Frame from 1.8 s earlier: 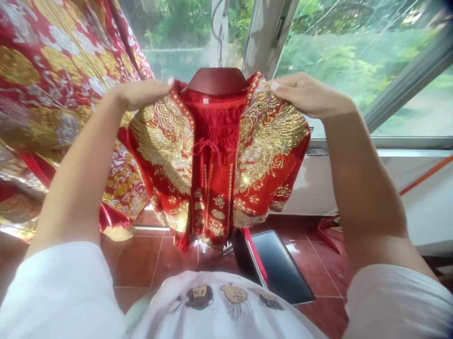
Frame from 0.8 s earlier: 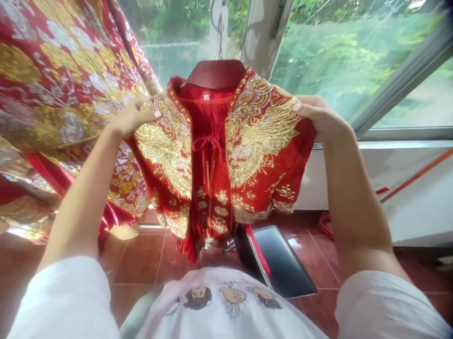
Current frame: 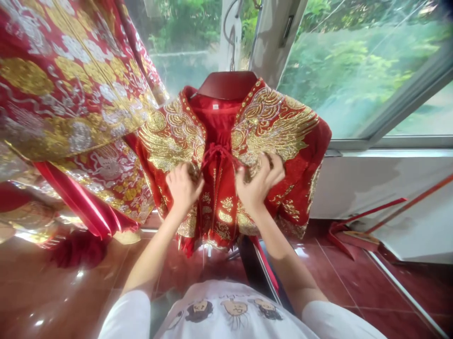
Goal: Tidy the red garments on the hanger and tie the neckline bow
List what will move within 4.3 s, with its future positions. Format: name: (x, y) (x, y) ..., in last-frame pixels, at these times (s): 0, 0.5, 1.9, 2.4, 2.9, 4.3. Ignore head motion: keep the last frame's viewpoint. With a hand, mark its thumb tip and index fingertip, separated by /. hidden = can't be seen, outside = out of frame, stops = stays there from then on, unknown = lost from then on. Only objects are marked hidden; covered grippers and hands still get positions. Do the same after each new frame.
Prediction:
red jacket with gold phoenix embroidery: (226, 160) (225, 163) (218, 164) (226, 160) (228, 161) (232, 162)
left hand: (202, 177)/(193, 167) (185, 189)/(184, 191) (205, 190)/(204, 191) (193, 211)/(194, 215) (212, 207)/(216, 211) (208, 236)/(209, 235)
right hand: (242, 169)/(258, 152) (239, 178)/(247, 171) (231, 187)/(233, 193) (238, 205)/(235, 207) (223, 202)/(219, 208) (221, 228)/(219, 234)

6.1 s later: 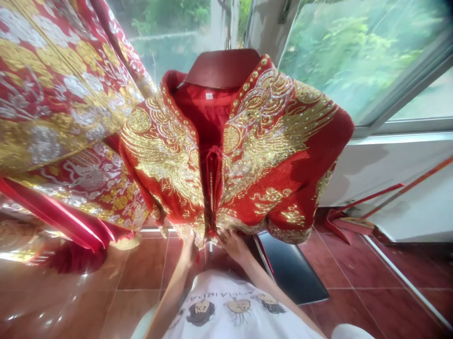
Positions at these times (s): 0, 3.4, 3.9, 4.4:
red jacket with gold phoenix embroidery: (226, 158) (218, 148) (220, 152) (223, 151)
left hand: (196, 230)/(198, 229) (218, 231)/(216, 239) (218, 235)/(218, 240) (218, 236)/(218, 244)
right hand: (228, 230)/(229, 232) (221, 238)/(222, 245) stops

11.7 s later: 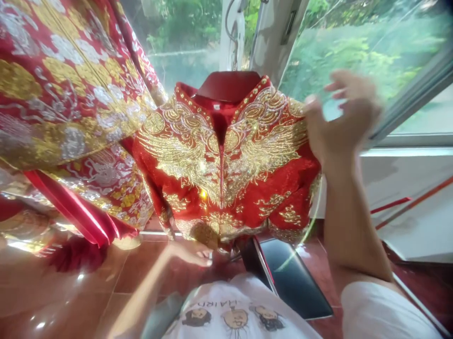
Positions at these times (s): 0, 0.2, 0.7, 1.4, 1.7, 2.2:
right hand: (310, 104)/(315, 90) (293, 110)/(296, 129) (280, 117)/(306, 127) (282, 108)/(299, 123) (276, 96)/(298, 109) (283, 102)/(288, 112)

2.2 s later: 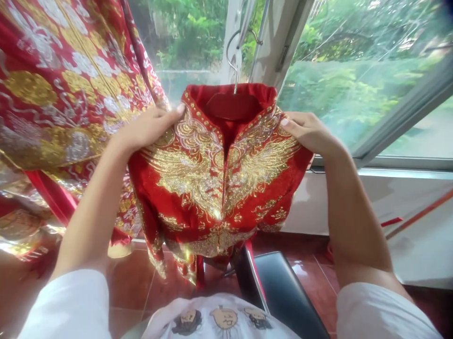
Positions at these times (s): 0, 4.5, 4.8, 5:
red jacket with gold phoenix embroidery: (223, 177) hidden (249, 282) (249, 282)
left hand: (188, 108)/(160, 128) (236, 193)/(252, 188) (234, 214)/(243, 213) (214, 198)/(209, 193)

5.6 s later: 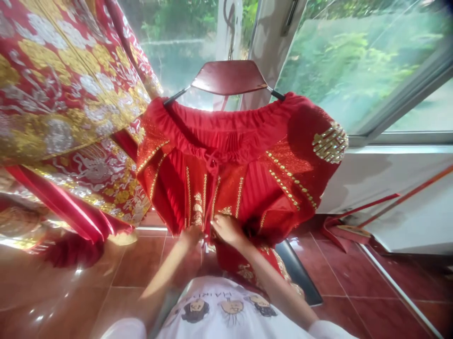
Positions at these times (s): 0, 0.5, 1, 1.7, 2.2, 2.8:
left hand: (204, 229)/(203, 236) (198, 184)/(203, 183) (209, 182)/(220, 173) (192, 157)/(203, 157) (198, 182)/(198, 183) (194, 164)/(194, 170)
right hand: (212, 224)/(215, 227) (219, 178)/(209, 177) (211, 164)/(210, 171) (204, 201)/(205, 203) (207, 177)/(201, 184) (208, 208)/(209, 220)

